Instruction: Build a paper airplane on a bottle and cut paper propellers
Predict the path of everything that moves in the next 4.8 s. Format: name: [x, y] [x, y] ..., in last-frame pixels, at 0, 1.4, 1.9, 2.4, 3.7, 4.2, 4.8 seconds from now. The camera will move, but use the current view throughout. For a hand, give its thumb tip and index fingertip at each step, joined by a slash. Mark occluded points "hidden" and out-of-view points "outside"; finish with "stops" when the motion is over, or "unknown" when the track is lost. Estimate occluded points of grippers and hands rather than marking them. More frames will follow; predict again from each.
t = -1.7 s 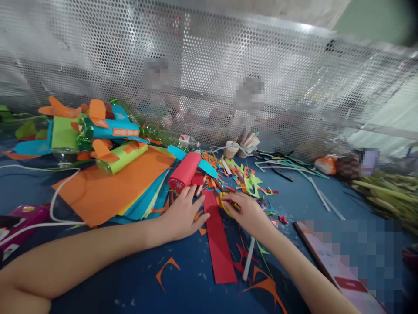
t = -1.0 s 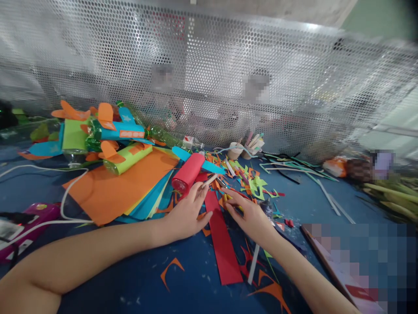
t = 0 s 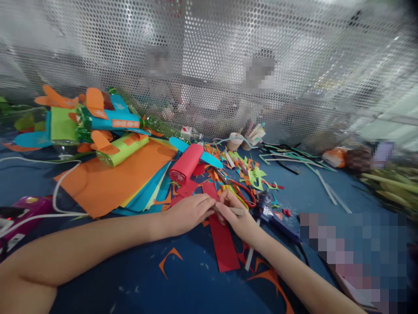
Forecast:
red paper strip: [221, 231] [222, 249] [219, 245] [218, 245] [221, 244] [217, 222] [216, 223]
beige pen: [232, 210] [235, 204] [230, 205] [230, 206] [232, 201] [242, 202] [237, 205]
left hand: [215, 212]/[214, 207] [229, 286]/[228, 243] [230, 284]/[222, 235] [229, 274]/[220, 229] [224, 267]/[221, 225] [218, 234]/[212, 204] [217, 235]/[211, 202]
right hand: [218, 201]/[224, 206] [222, 194]/[227, 200] [221, 195]/[228, 201] [219, 197]/[227, 203] [222, 192]/[226, 196] [232, 188]/[234, 200] [224, 194]/[233, 204]

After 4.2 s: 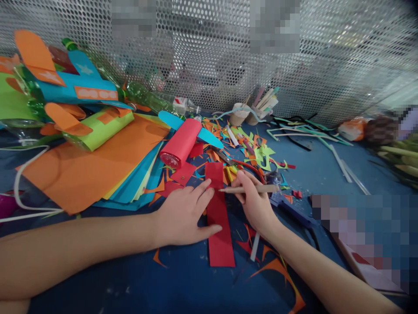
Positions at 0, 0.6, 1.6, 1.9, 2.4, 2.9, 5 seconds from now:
red paper strip: [218, 214] [218, 214] [209, 186] [217, 188] [263, 166] [252, 163] [233, 74]
beige pen: [250, 189] [243, 192] hidden hidden [228, 191] stops
red bottle airplane with blue wings: [182, 142] [182, 142] [182, 142] [182, 142] [182, 142] [180, 144] [208, 180]
left hand: [219, 226]/[212, 190] [219, 226]/[211, 188] [209, 179]/[209, 162] [218, 196]/[220, 167] [218, 172]/[232, 154] [201, 130]/[179, 120] [174, 141]/[169, 135]
right hand: [237, 172]/[239, 187] [227, 179]/[238, 191] [244, 177]/[230, 160] [231, 178]/[221, 181] [273, 157]/[275, 151] [259, 161]/[255, 151] [295, 97]/[249, 81]

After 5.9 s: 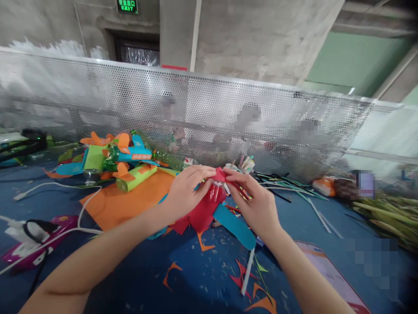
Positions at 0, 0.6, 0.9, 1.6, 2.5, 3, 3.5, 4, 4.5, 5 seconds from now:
left hand: [211, 180]/[217, 176] [210, 184]/[216, 178] [211, 179]/[215, 175] [215, 173]/[221, 168] [217, 175]/[217, 167] [221, 177]/[216, 176] [218, 178]/[217, 177] [218, 177]/[216, 176] [218, 177]/[216, 176] [219, 177]/[218, 170]
right hand: [230, 187]/[225, 181] [228, 193]/[225, 190] [226, 190]/[222, 187] [230, 181]/[224, 170] [227, 178]/[224, 169] [225, 177]/[224, 170] [227, 170]/[218, 165] [228, 173]/[221, 174] [228, 174]/[224, 165] [229, 174]/[222, 172]

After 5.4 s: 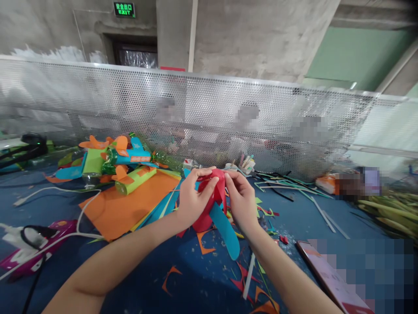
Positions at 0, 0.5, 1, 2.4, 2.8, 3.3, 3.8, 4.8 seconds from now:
red paper strip: [218, 175] [217, 174] [216, 173] [216, 172] [215, 171] [212, 172] [234, 174] [244, 188]
red bottle airplane with blue wings: [205, 212] [205, 214] [205, 213] [204, 212] [204, 212] [202, 210] [207, 202] [189, 188]
left hand: [215, 180]/[213, 174] [213, 181]/[217, 178] [213, 181]/[216, 177] [212, 176]/[211, 177] [213, 176]/[212, 176] [207, 180]/[205, 169] [216, 202]/[205, 174] [196, 164]/[199, 167]
right hand: [226, 176]/[220, 176] [225, 181]/[219, 174] [222, 180]/[218, 171] [222, 178]/[219, 169] [222, 178]/[220, 170] [213, 183]/[216, 167] [242, 169]/[234, 164] [239, 179]/[234, 180]

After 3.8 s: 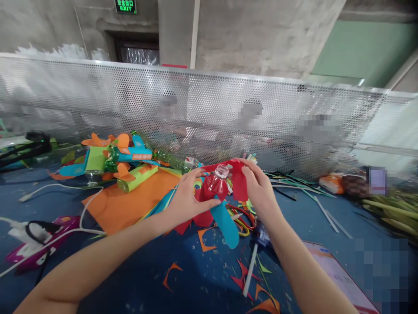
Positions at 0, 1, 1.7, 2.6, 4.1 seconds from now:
red paper strip: [235, 172] [245, 186] [207, 229] [213, 250] [212, 252]
beige pen: hidden [228, 220] hidden [227, 218] [233, 240]
red bottle airplane with blue wings: [208, 200] [191, 186] stops
left hand: [217, 200]/[206, 172] [197, 162]/[200, 165] [196, 179]/[199, 174] [203, 289]/[213, 257] [202, 291]/[212, 255]
right hand: [243, 167]/[236, 162] [240, 177]/[235, 178] [209, 231]/[215, 234] [232, 220]/[233, 223] [214, 229]/[224, 237]

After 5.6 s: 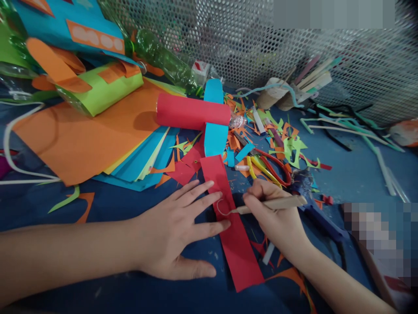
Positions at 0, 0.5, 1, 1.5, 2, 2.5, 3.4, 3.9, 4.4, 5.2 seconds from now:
red paper strip: [229, 222] [229, 222] [227, 225] [223, 232] [220, 231] [219, 228] stops
beige pen: [268, 206] [266, 200] [272, 201] [259, 203] [253, 206] [250, 204] [250, 202] [250, 203] [250, 203] [249, 197]
left hand: [212, 278]/[229, 225] [211, 278]/[229, 226] [210, 280]/[227, 231] [210, 284]/[228, 231] [208, 283]/[229, 239] [209, 287]/[230, 239] [210, 288]/[226, 237] [207, 289]/[224, 230] [202, 296]/[227, 239] [207, 294]/[229, 238]
right hand: [244, 194]/[264, 207] [242, 185]/[257, 201] [253, 179]/[255, 195] [240, 186]/[255, 200] [231, 193]/[244, 206] [229, 193]/[242, 203] [229, 192]/[240, 201] [230, 192]/[241, 202] [229, 191]/[242, 200] [231, 188]/[240, 195]

